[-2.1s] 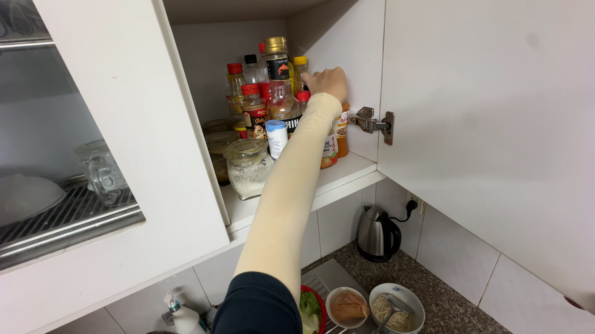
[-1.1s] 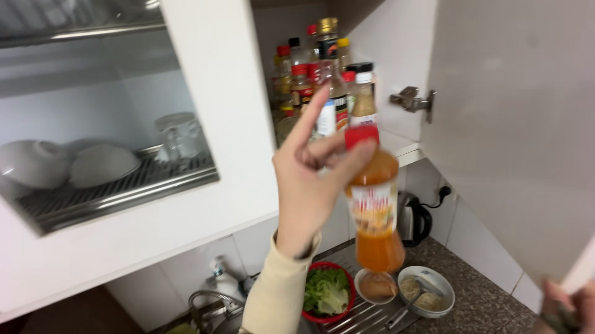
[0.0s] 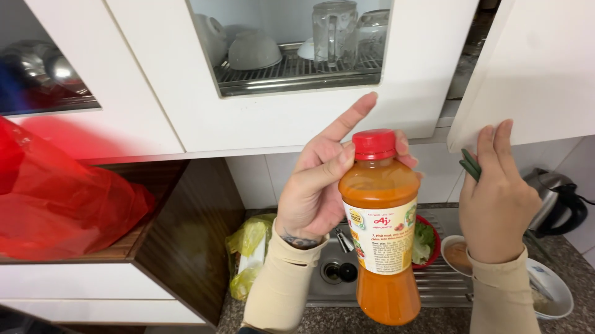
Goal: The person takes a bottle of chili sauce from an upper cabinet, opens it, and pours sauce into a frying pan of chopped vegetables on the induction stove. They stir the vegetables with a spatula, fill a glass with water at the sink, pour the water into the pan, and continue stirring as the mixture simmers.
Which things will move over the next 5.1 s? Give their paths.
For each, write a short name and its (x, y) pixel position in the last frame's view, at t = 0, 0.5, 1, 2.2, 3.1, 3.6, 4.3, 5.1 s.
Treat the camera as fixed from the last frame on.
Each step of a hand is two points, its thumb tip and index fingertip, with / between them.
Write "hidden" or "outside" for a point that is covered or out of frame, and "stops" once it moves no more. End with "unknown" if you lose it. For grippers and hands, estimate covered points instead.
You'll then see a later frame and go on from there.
orange chili sauce bottle: (382, 232) (374, 232) (383, 231) outside hidden hidden hidden hidden
red bottle cap: (375, 144) (354, 145) (363, 139) outside hidden hidden hidden hidden
white cabinet door: (535, 70) (513, 76) (514, 81) hidden hidden hidden hidden hidden
green chopsticks: (471, 165) (491, 189) (494, 182) outside hidden hidden hidden hidden
left hand: (348, 152)/(369, 109) (325, 154)/(363, 109) (337, 157)/(371, 99) outside unknown
right hand: (478, 159)/(489, 130) (466, 154)/(472, 128) (465, 163)/(474, 143) outside unknown

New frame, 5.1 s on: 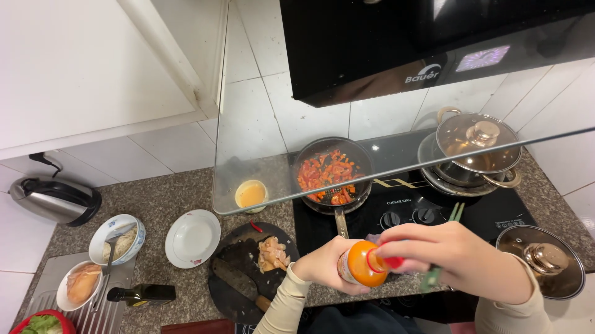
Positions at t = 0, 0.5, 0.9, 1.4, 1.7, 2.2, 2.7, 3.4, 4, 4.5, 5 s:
orange chili sauce bottle: (359, 263) (394, 329) (367, 279) (346, 240) (308, 207) (296, 162) (290, 162) (285, 152) (282, 139) (299, 129) (325, 191)
red bottle cap: (392, 259) (444, 221) (435, 219) (437, 209) (431, 209) (446, 212) (454, 215) (449, 211) (426, 197) (380, 145) (342, 172)
green chopsticks: (444, 243) (492, 246) (479, 242) (470, 228) (459, 222) (472, 227) (481, 230) (475, 225) (452, 207) (407, 155) (366, 173)
left hand: (366, 295)/(378, 262) outside/(411, 305) outside/(426, 332) (363, 262)/(351, 220) (316, 220)/(307, 201) (292, 178)/(287, 164) (284, 177)/(280, 162) (285, 169)/(278, 155) (291, 155)/(280, 142) (310, 144)/(297, 126) (334, 204)/(325, 178)
right hand: (411, 272)/(385, 252) (446, 232)/(444, 206) (437, 231)/(435, 204) (438, 220)/(437, 197) (430, 216)/(428, 201) (444, 221)/(444, 205) (453, 221)/(454, 206) (448, 217)/(449, 201) (424, 206)/(427, 188) (379, 155)/(378, 138) (349, 180)/(341, 160)

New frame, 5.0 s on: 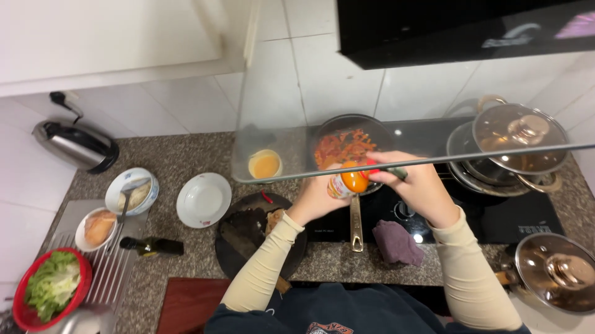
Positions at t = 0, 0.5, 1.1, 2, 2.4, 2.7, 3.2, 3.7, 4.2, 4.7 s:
orange chili sauce bottle: (346, 182) (322, 228) (301, 264) (264, 259) (194, 274) (200, 264) (204, 257) stops
red bottle cap: (370, 167) (337, 215) (316, 249) (268, 245) (181, 267) (188, 261) (192, 255) stops
green chopsticks: (395, 172) (381, 204) (351, 211) (321, 238) (381, 165) (356, 170) (373, 157) (363, 154) (377, 151) (375, 165)
left hand: (353, 197)/(348, 169) (329, 246)/(323, 221) (307, 300)/(312, 269) (274, 268)/(255, 249) (199, 270)/(178, 271) (205, 259)/(185, 263) (214, 254)/(191, 255) (215, 279)/(193, 281) (248, 328)/(246, 325) (280, 323)/(280, 320)
right hand: (375, 176)/(371, 153) (336, 226)/(337, 210) (324, 266)/(311, 246) (291, 245)/(291, 234) (391, 143)/(389, 156) (348, 165)/(349, 164) (364, 155)/(365, 153) (355, 151)/(355, 150) (371, 147)/(370, 142) (366, 162)/(365, 160)

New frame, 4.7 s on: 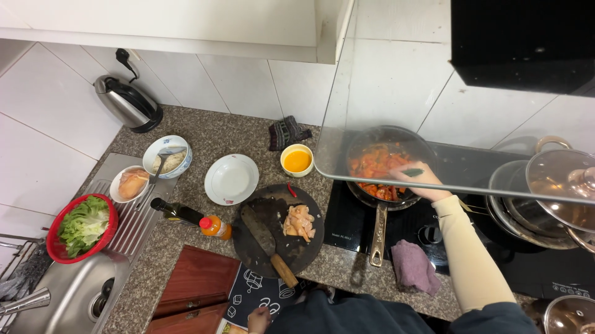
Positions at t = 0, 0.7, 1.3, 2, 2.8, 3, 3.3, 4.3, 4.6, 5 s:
green chopsticks: (402, 175) (423, 178) (423, 167) (410, 180) (417, 188) (433, 170) (418, 178) (419, 157) (411, 166) (432, 176)
right hand: (393, 170)/(393, 168) (421, 177)/(421, 174) (413, 163)/(411, 159) (400, 176)/(396, 174) (409, 186)/(405, 184) (422, 165)/(421, 163) (411, 174)/(409, 172) (409, 151)/(410, 147) (397, 165)/(393, 166) (431, 167)/(429, 165)

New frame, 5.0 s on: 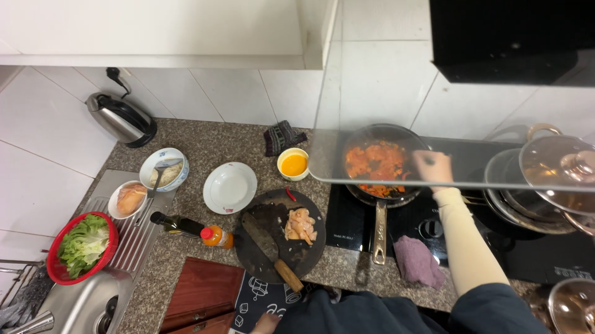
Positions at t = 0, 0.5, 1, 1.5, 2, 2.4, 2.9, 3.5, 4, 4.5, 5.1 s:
green chopsticks: (418, 161) (411, 171) (414, 171) (404, 158) (383, 151) (400, 147) (382, 145) (416, 152) (407, 173) (394, 164) (408, 175)
left hand: (284, 317)/(281, 318) (348, 223)/(344, 216) (362, 215)/(369, 224) (368, 232)/(372, 237) (372, 235)/(373, 246) (373, 237)/(374, 248) (373, 236)/(373, 247) (373, 239)/(372, 250) stops
right hand: (416, 153)/(414, 151) (401, 169)/(398, 169) (407, 166)/(404, 166) (400, 152)/(399, 149) (375, 149)/(370, 150) (396, 143)/(395, 142) (374, 142)/(371, 141) (413, 149)/(410, 149) (400, 175)/(395, 175) (383, 164)/(381, 163) (403, 175)/(400, 172)

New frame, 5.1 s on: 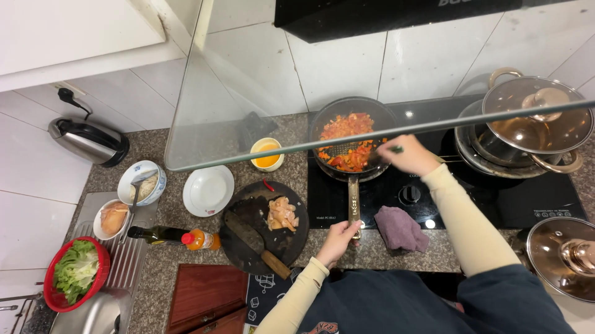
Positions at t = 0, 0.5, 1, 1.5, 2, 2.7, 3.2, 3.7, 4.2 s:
green chopsticks: (387, 151) (390, 140) (374, 133) (355, 150) (376, 144) (374, 137) (377, 127) (361, 142) (394, 156)
left hand: (359, 223)/(362, 231) (360, 222)/(364, 229) (360, 222)/(362, 230) (360, 221)/(361, 230) (360, 222)/(362, 231) (360, 223)/(362, 232) (361, 222)/(362, 231) (363, 220)/(363, 230) (359, 217)/(361, 217)
right hand: (381, 151)/(379, 148) (375, 139)/(371, 140) (369, 127)/(367, 125) (348, 146)/(344, 144) (375, 140)/(373, 136) (363, 139)/(360, 136) (372, 125)/(372, 122) (348, 143)/(345, 144) (388, 157)/(386, 154)

